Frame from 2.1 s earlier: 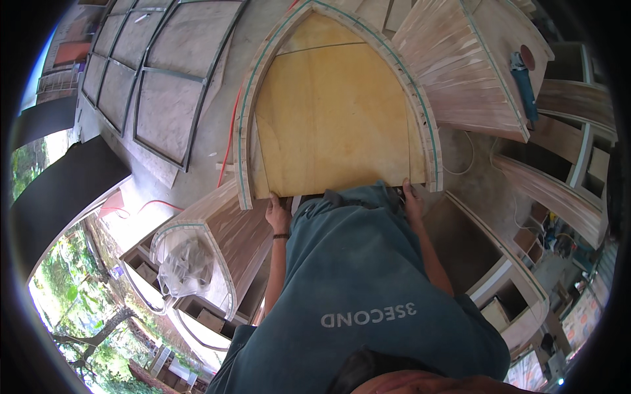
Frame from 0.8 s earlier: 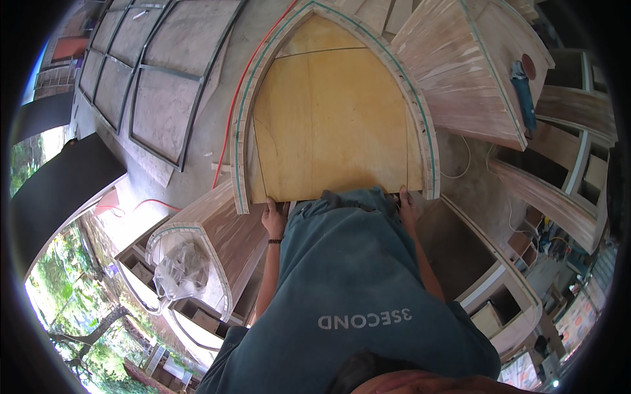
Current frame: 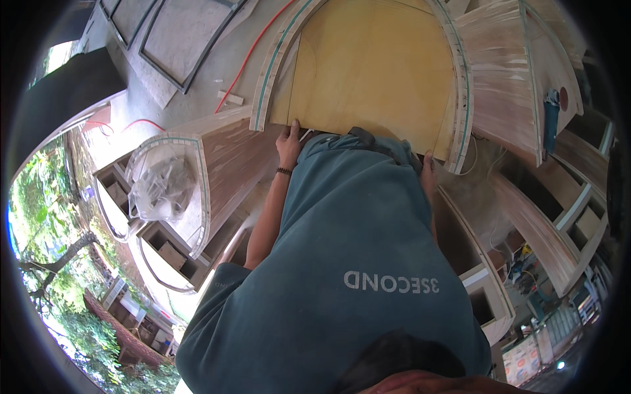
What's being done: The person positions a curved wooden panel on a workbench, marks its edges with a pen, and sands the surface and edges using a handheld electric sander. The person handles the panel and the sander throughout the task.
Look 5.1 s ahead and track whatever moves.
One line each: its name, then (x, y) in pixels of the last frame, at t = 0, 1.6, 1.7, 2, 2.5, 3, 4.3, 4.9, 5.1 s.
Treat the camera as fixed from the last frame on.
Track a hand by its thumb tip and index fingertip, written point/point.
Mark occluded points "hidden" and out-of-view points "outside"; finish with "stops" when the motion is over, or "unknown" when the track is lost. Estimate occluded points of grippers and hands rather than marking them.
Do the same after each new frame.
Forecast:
yellow plywood panel: (370, 64) (373, 70) (370, 70) (372, 85) (374, 87) (377, 68) (371, 74) (369, 80) (367, 80)
left hand: (293, 121)/(299, 122) (290, 123)/(288, 119) (292, 126)/(288, 120) (304, 128)/(298, 124) (312, 123)/(300, 117) (383, 87)/(380, 63) (325, 137)/(314, 104) (282, 140)/(296, 119) (279, 141)/(293, 121)
right hand: (429, 150)/(421, 153) (416, 152)/(412, 154) (415, 153)/(412, 154) (418, 157)/(416, 155) (416, 163)/(416, 159) (420, 162)/(418, 159) (428, 162)/(426, 147) stops

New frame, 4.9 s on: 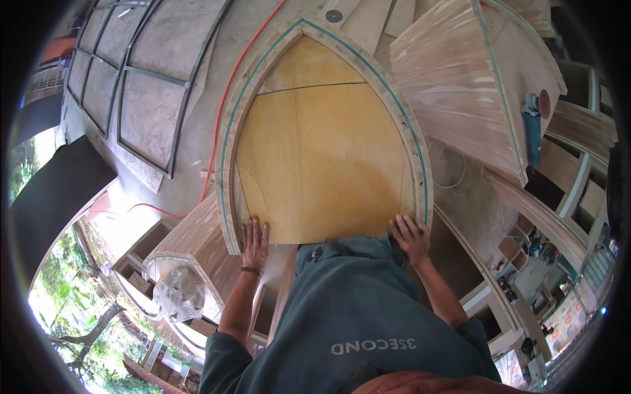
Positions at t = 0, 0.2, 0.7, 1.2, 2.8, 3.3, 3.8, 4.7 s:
yellow plywood panel: (321, 163) (321, 162) (321, 162) (322, 162) (319, 166) (308, 175) (312, 173) (316, 171)
left hand: (261, 241)/(266, 224) (260, 241)/(265, 225) (260, 241)/(266, 225) (262, 242)/(266, 225) (272, 246)/(266, 218) (313, 197)/(297, 175) stops
right hand: (399, 232)/(391, 222) (398, 233)/(391, 223) (399, 232)/(391, 222) (400, 232)/(393, 223) (414, 220)/(418, 210) unknown

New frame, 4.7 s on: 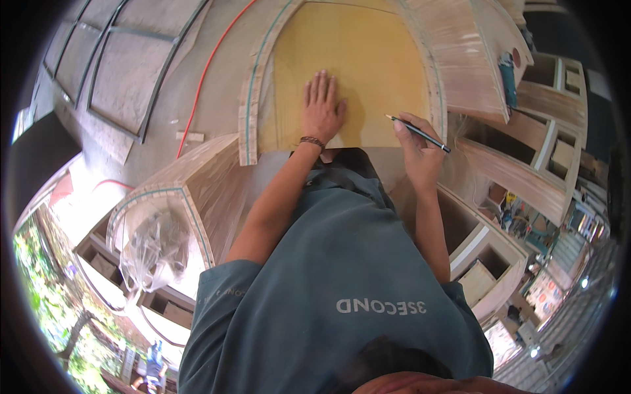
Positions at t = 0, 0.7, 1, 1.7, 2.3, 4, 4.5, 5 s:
green pencil: (419, 133) (458, 82) (437, 38) (411, 23) (412, 24) (415, 27) (416, 30) (418, 32)
left hand: (344, 101)/(331, 77) (349, 73)/(337, 49) stops
right hand: (398, 125)/(399, 118) (449, 74)/(447, 71) (432, 36)/(427, 32) (407, 23)/(404, 18) (406, 23)/(404, 18) (409, 26)/(408, 21) (410, 29)/(409, 25) (413, 31)/(411, 27)

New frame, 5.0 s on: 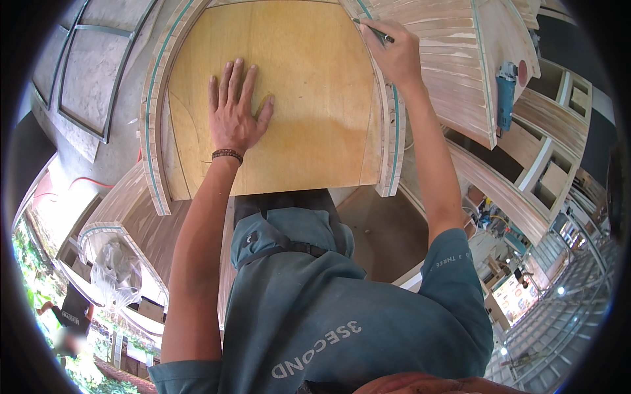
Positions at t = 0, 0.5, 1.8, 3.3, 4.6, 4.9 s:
green pencil: (374, 31) (377, 36) (383, 53) (391, 77) (394, 86) (393, 87)
right hand: (365, 30)/(365, 23) (367, 35)/(368, 27) (376, 53)/(375, 46) (383, 74)/(384, 65) (386, 84)/(388, 75) (385, 84)/(386, 76)

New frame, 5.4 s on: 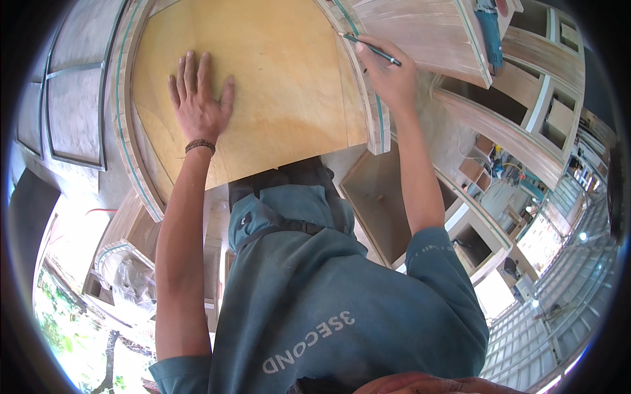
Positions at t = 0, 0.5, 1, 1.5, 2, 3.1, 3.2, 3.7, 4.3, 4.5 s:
green pencil: (372, 49) (359, 45) (358, 46) (359, 46) (359, 45) (364, 47) (365, 50) (369, 50) (362, 47) (360, 48)

